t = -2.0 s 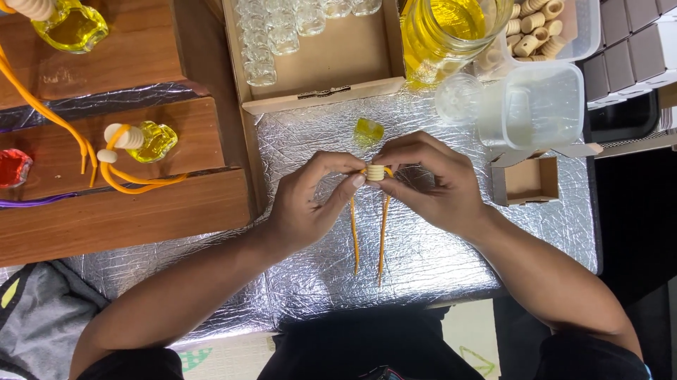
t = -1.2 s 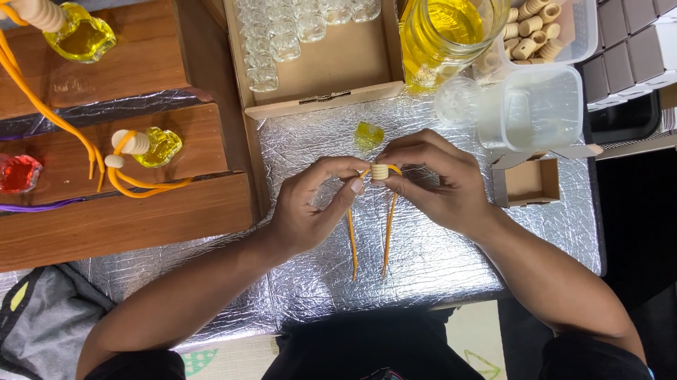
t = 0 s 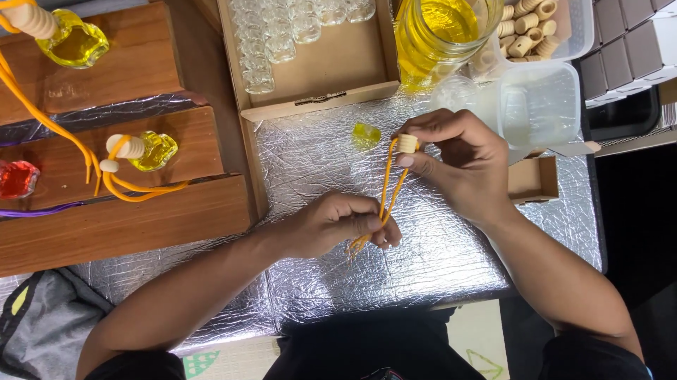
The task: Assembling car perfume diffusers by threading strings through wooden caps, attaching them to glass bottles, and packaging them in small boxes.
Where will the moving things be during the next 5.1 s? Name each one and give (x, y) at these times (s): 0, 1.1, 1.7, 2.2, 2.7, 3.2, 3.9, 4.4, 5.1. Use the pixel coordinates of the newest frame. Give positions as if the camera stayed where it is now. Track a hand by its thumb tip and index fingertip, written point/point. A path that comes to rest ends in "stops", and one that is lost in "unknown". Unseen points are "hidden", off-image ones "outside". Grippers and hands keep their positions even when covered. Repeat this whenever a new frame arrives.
ribbed wooden cap: (406, 144) (417, 140) (412, 144) (407, 144) (407, 145) (378, 168) (376, 180) (375, 175) (378, 184)
orange string: (396, 192) (394, 211) (391, 212) (389, 212) (389, 212) (386, 198) (382, 203) (389, 203) (372, 217)
left hand: (380, 222)/(385, 242) (370, 292)/(373, 297) (369, 294)/(370, 299) (370, 295)/(371, 301) (370, 296)/(371, 302) (331, 228)/(311, 244) (352, 183)/(360, 171) (350, 182)/(362, 167) (362, 197)/(393, 198)
right hand: (396, 158)/(411, 137) (407, 153)/(423, 128) (403, 155)/(416, 135) (399, 156)/(413, 132) (399, 156)/(413, 133) (380, 174)/(378, 155) (372, 186)/(370, 169) (372, 180)/(371, 164) (374, 193)/(377, 169)

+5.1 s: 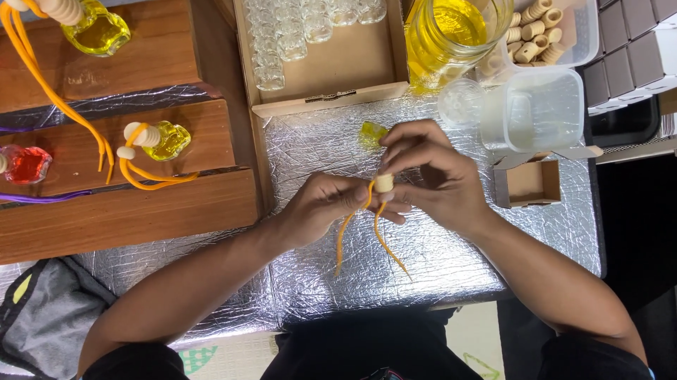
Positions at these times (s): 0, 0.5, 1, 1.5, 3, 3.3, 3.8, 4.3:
ribbed wooden cap: (384, 183) (425, 136) (426, 129) (390, 162) (394, 141) (386, 147) (384, 151) (387, 145)
orange string: (378, 214) (404, 191) (392, 179) (406, 193) (379, 138) (374, 140) (370, 145) (373, 137)
small glass bottle of yellow perfume: (371, 135) (371, 135) (371, 135) (371, 135) (363, 157) (364, 162) (362, 157) (369, 154)
left hand: (369, 195)/(398, 197) (386, 234)/(408, 234) (388, 271)/(393, 285) (367, 218)/(378, 250) (364, 169)/(367, 150) (367, 171)/(371, 150) (360, 163)/(371, 155) (365, 171)/(373, 144)
right hand: (380, 191)/(384, 168) (412, 146)/(428, 122) (413, 138)/(430, 115) (384, 173)/(388, 149) (398, 152)/(398, 132) (397, 150)/(395, 133) (392, 155)/(385, 139) (392, 157)/(393, 139)

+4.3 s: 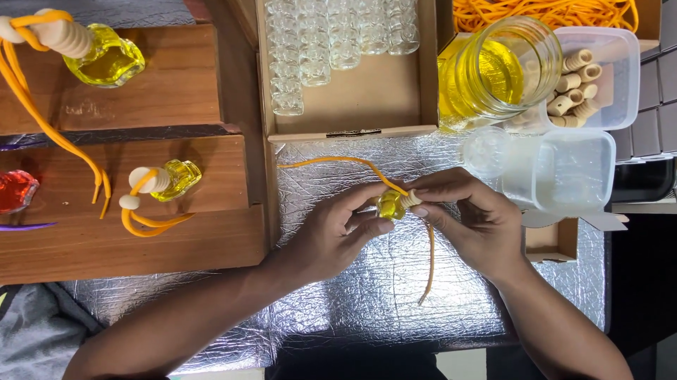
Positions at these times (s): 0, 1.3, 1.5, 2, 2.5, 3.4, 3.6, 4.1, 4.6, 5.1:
ribbed wooden cap: (410, 198) (408, 199) (412, 199) (406, 207) (404, 211) (405, 215) (406, 214) (401, 221) (395, 227) (391, 229)
orange string: (396, 188) (395, 192) (398, 192) (389, 207) (390, 203) (389, 212) (392, 207) (387, 214) (381, 222) (378, 224)
small glass bottle of yellow perfume: (390, 206) (390, 205) (394, 207) (387, 215) (385, 218) (391, 228) (392, 225) (383, 226) (380, 229) (377, 230)
left hand: (385, 224)/(394, 192) (384, 220)/(378, 202) (397, 230)/(397, 191) (389, 232)/(382, 199) (394, 234)/(386, 206) (402, 252)/(401, 213) (398, 245)/(406, 221) (398, 251)/(396, 218) (404, 247)/(385, 225) (400, 239)/(385, 225)
right hand: (414, 210)/(418, 194) (412, 209)/(415, 194) (415, 209)/(419, 192) (410, 218)/(421, 192) (403, 219)/(397, 197) (411, 219)/(398, 202) (408, 222)/(396, 201) (400, 231)/(394, 210) (394, 237)/(388, 216) (392, 236)/(387, 217)

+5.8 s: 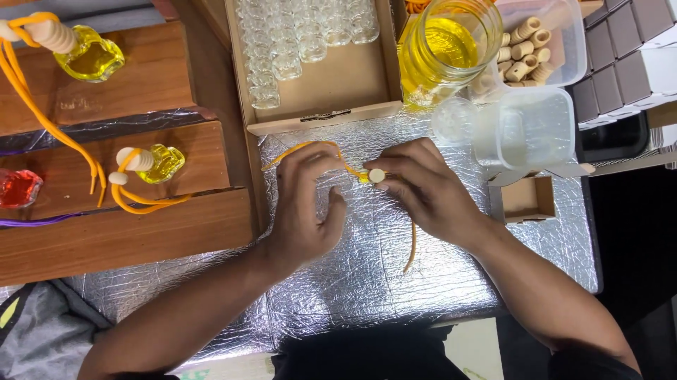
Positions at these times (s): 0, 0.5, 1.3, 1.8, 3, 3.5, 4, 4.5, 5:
ribbed wooden cap: (377, 175) (385, 156) stops
orange string: (357, 173) (366, 159) (361, 181) (364, 165) (361, 175) (359, 174) (357, 172) (359, 168) (397, 190)
small glass bottle of yellow perfume: (365, 176) (377, 158) stops
left hand: (333, 191)/(347, 164) (350, 191)/(352, 147) (358, 263)/(371, 266) (350, 190)/(363, 182) (367, 201)/(375, 202) (367, 202)/(372, 203) (367, 203)/(373, 205) stops
right hand: (378, 181)/(367, 165) (386, 164)/(381, 147) (410, 249)/(402, 243) (398, 204)/(392, 198) (381, 194)/(373, 189) (381, 192)/(370, 184) (377, 196)/(366, 187) (382, 193)/(377, 192) (428, 189)/(426, 190)

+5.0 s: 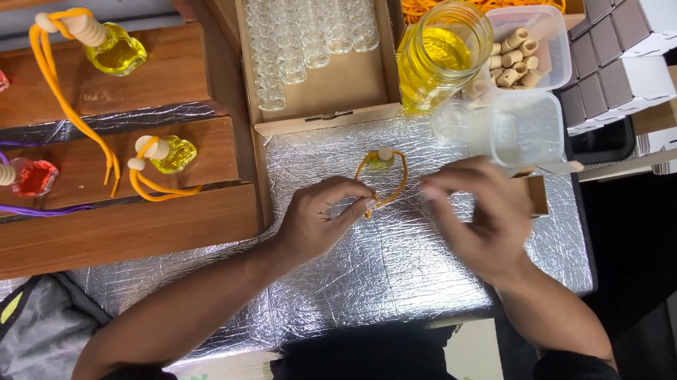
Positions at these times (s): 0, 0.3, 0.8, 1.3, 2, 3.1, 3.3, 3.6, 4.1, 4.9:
orange string: (398, 188) (396, 190) (390, 194) (386, 195) (389, 192) (375, 203) (377, 199) (381, 193) (377, 190) (362, 182)
small wooden bead: hidden hidden hidden hidden (521, 36) (404, 195) (398, 177) (395, 161) (384, 163) (368, 175)
left hand: (364, 203)/(374, 199) (366, 205)/(368, 195) (363, 207)/(366, 198) (360, 204)/(365, 198) (360, 201)/(365, 191) (361, 199)/(369, 198) (360, 199)/(368, 198) (359, 195)/(368, 193) (358, 192)/(365, 193) (357, 190)/(364, 194)
right hand: (428, 183)/(426, 183) (602, 61)/(605, 73) (478, 70)/(469, 57) (478, 70)/(478, 59) (534, 45)/(533, 60) (409, 196)/(404, 183) (402, 171)/(392, 163) (402, 161)/(388, 150) (391, 165)/(382, 153) (377, 179)/(371, 168)

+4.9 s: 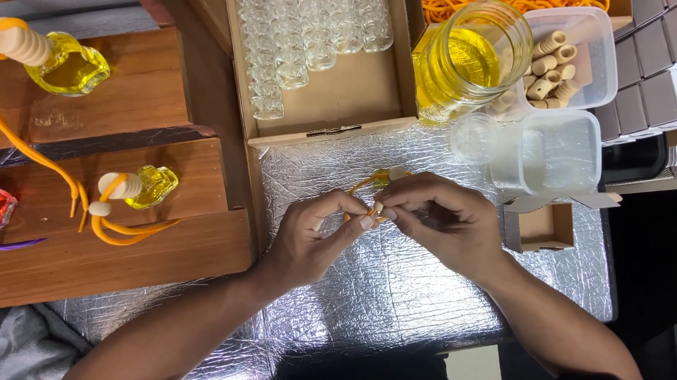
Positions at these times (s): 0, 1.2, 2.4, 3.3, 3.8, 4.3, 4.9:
orange string: (370, 212) (362, 221) (378, 218) (434, 217) (384, 236) (365, 232) (380, 224)
small wooden bead: (378, 207) (369, 212) hidden (373, 194) (379, 184) (369, 191) (384, 203)
left hand: (365, 222)/(372, 225) (365, 216)/(367, 217) (370, 222)/(379, 218) (368, 200)/(373, 183) (373, 191)/(380, 176) (373, 202)/(379, 184) (373, 213)/(386, 198)
right hand: (388, 211)/(382, 200) (379, 222)/(380, 190) (397, 210)/(389, 208) (525, 239)/(524, 233) (442, 329)/(420, 305) (385, 200)/(392, 169) (391, 226)/(384, 233)

